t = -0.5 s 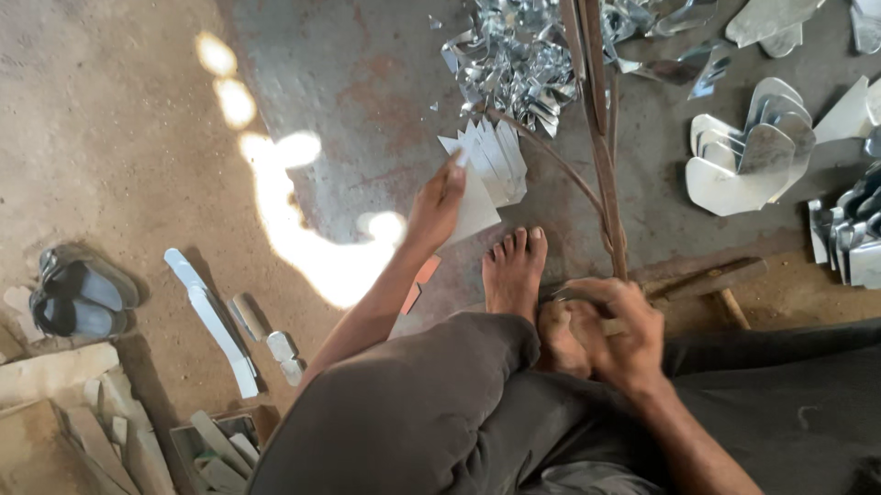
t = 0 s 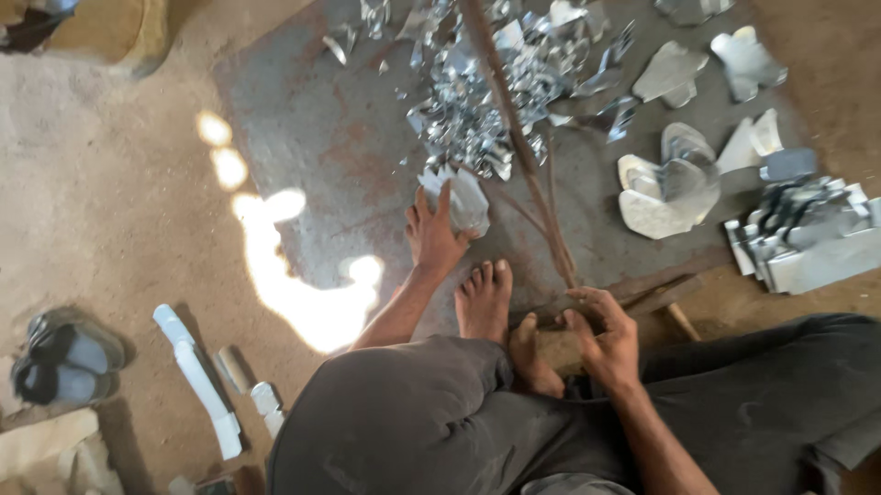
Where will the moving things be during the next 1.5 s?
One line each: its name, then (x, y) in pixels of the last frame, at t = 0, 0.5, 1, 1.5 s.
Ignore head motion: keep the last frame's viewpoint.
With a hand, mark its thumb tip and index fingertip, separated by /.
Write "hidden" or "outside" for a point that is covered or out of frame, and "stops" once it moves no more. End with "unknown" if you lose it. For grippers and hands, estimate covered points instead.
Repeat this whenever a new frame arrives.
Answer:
stack of pointed sheet-metal pieces: (458, 199) (455, 198) (454, 204) (398, 206)
left hand: (478, 237)/(447, 174) (460, 238)/(479, 188) (460, 244)/(482, 197) (422, 237)/(421, 188)
right hand: (571, 313)/(573, 295) (579, 293)/(582, 274) (564, 292)/(567, 273) (548, 294)/(554, 274)

